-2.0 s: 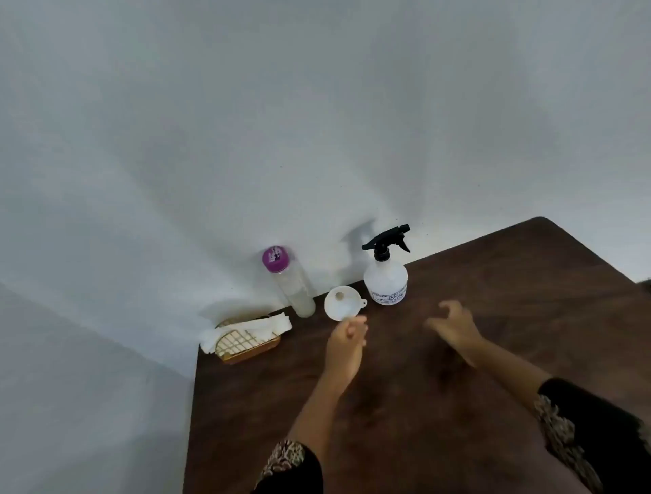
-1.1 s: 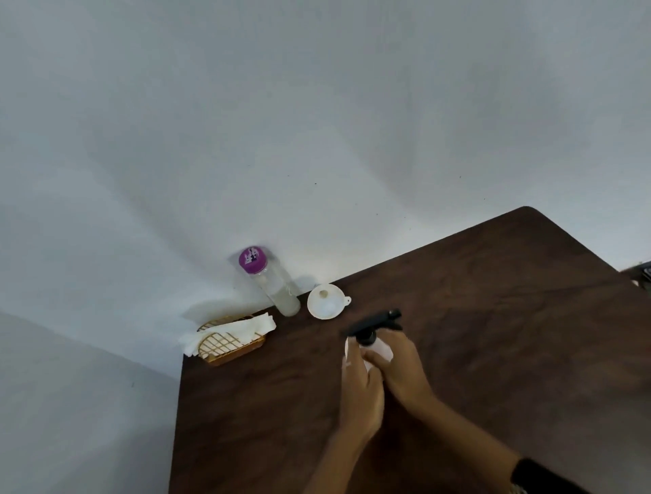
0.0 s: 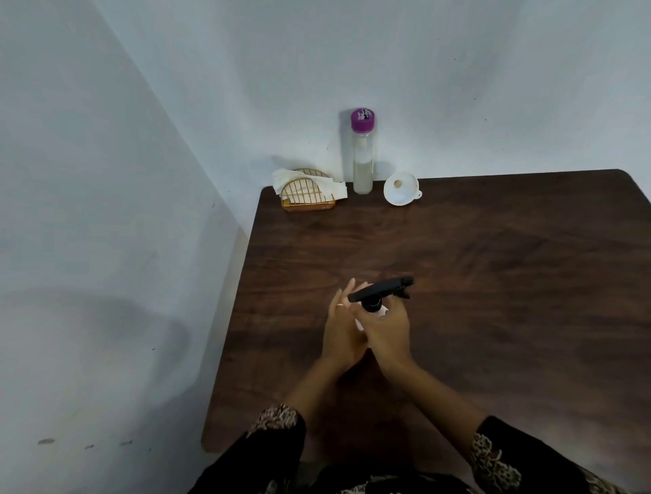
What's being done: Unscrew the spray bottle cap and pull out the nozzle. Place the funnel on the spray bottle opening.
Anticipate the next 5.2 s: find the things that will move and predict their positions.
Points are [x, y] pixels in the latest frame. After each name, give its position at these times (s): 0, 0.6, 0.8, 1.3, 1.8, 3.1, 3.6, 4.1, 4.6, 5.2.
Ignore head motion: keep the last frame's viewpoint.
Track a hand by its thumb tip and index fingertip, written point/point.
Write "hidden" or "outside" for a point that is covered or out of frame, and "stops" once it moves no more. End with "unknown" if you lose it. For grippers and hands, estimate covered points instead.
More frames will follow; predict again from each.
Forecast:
black spray nozzle with tube: [378, 291] [375, 282] [375, 282] [377, 283] [379, 285] [409, 221] [447, 182] [505, 125] [447, 189] [413, 273]
left hand: [377, 319]/[372, 300] [381, 314]/[368, 296] [373, 323]/[364, 300] [381, 322]/[369, 306] [385, 309]/[378, 305] [390, 310]/[376, 286] stops
right hand: [352, 304]/[364, 295] [356, 303]/[363, 276] [357, 302]/[374, 287] [354, 302]/[365, 285] [355, 299]/[360, 279] [382, 249]/[384, 233] [402, 208]/[413, 193] [448, 146]/[459, 142] [421, 215]/[434, 212] [404, 287]/[418, 284]

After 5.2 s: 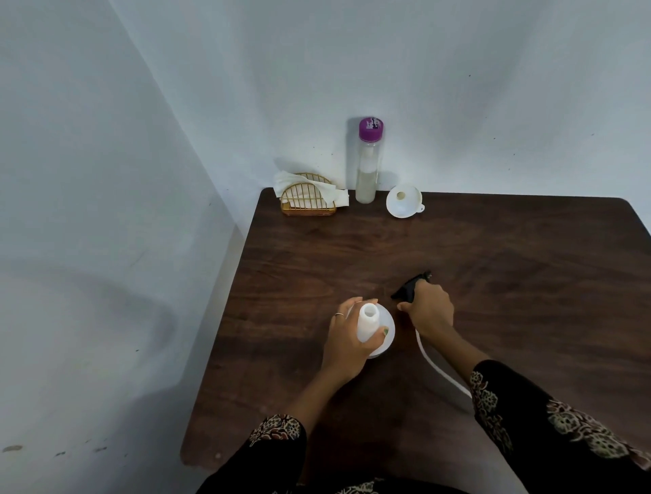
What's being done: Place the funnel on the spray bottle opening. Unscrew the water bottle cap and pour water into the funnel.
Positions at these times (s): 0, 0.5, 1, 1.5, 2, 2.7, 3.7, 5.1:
white plastic funnel: [404, 201] [404, 201] [404, 201] [402, 203] [406, 240] [392, 287] [374, 300] [379, 301]
left hand: [387, 328]/[373, 300] [388, 338]/[363, 292] [368, 235]/[361, 220] [397, 216]/[385, 195] [387, 254]/[377, 222] [376, 315]/[367, 301] [365, 316]/[356, 319] [365, 176]/[350, 156]
right hand: [402, 303]/[416, 301] [402, 278]/[417, 288] [437, 228]/[445, 214] [416, 211]/[418, 187] [429, 226]/[425, 211] [415, 274]/[409, 256] [364, 320]/[345, 277] [376, 156]/[392, 128]

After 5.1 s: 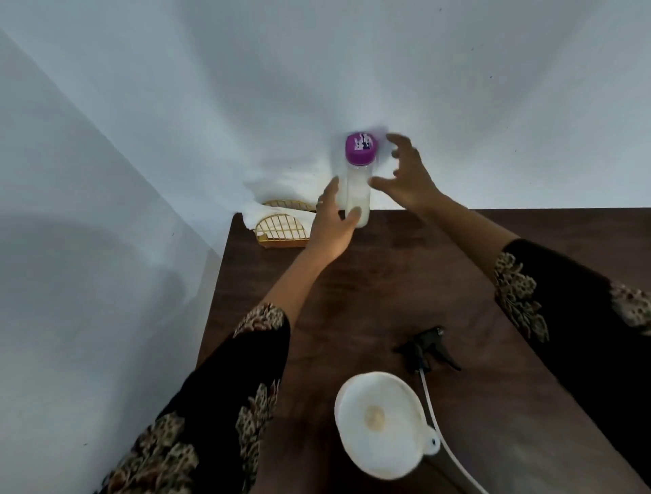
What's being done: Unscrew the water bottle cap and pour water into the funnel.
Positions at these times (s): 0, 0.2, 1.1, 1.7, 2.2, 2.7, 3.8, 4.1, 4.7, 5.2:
clear water bottle: [357, 191] [356, 192] [348, 340] [353, 361] [359, 361] [350, 327] [351, 318] [354, 304] [356, 297] [368, 288]
purple bottle cap: [360, 149] [356, 149] [360, 297] outside outside [339, 400] [353, 291] [383, 268] [507, 443] [499, 457]
left hand: [357, 208]/[336, 179] [357, 196]/[341, 161] [394, 326]/[333, 263] [405, 364]/[340, 280] [409, 361]/[345, 278] [394, 318]/[338, 246] [409, 300]/[342, 229] [413, 296]/[345, 223] [420, 301]/[357, 244] [424, 294]/[374, 244]
right hand: [369, 183]/[388, 144] [348, 175]/[365, 148] [325, 349]/[352, 236] outside/[271, 355] outside/[232, 342] [288, 442]/[253, 339] [282, 294]/[379, 248] [400, 318]/[314, 267] [486, 460]/[507, 458] [507, 415]/[496, 391]

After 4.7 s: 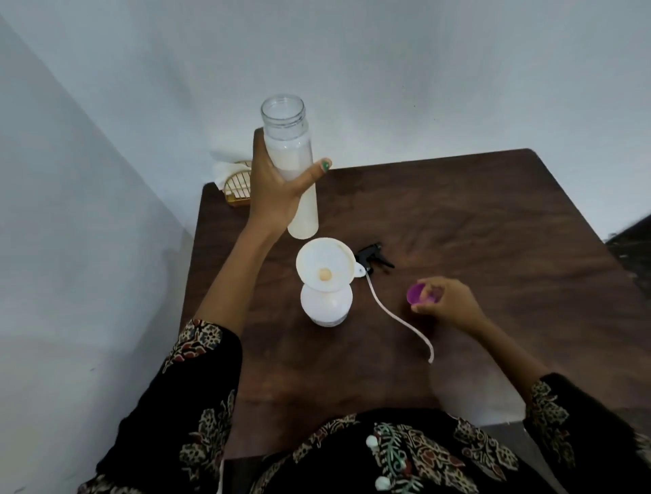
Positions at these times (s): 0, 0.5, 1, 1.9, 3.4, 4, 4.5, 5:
clear water bottle: [294, 173] [302, 171] [313, 159] [371, 221] [387, 221] [390, 219] stops
left hand: [329, 159]/[288, 132] [332, 158]/[301, 137] [345, 140]/[320, 123] [306, 241]/[315, 246] [303, 241]/[310, 243] stops
right hand: [410, 314]/[422, 305] [417, 274]/[407, 257] [288, 172]/[293, 152] [362, 235]/[360, 211] [374, 238]/[370, 207] [378, 235]/[372, 204] stops

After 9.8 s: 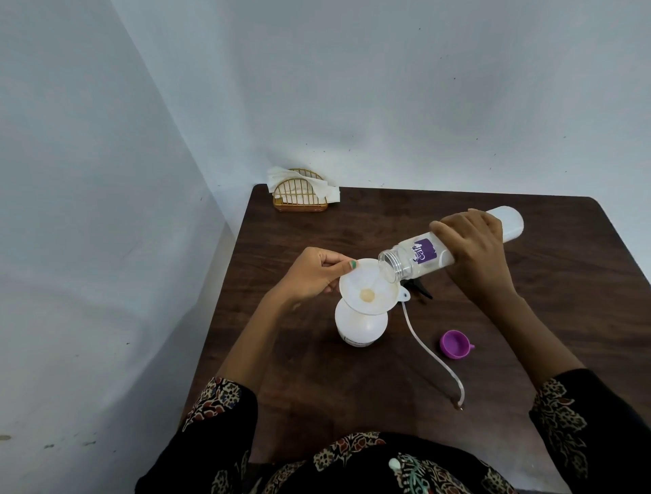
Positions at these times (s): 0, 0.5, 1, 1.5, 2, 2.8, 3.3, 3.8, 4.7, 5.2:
clear water bottle: [452, 243] [452, 243] [454, 243] [454, 240] [455, 238] [456, 236] [456, 234] [458, 231] stops
right hand: [431, 254]/[437, 226] [432, 255]/[437, 225] [432, 252]/[439, 225] [435, 242]/[440, 221] [432, 245]/[441, 220] [434, 239]/[442, 217] [435, 234]/[441, 214] [434, 229]/[442, 212] stops

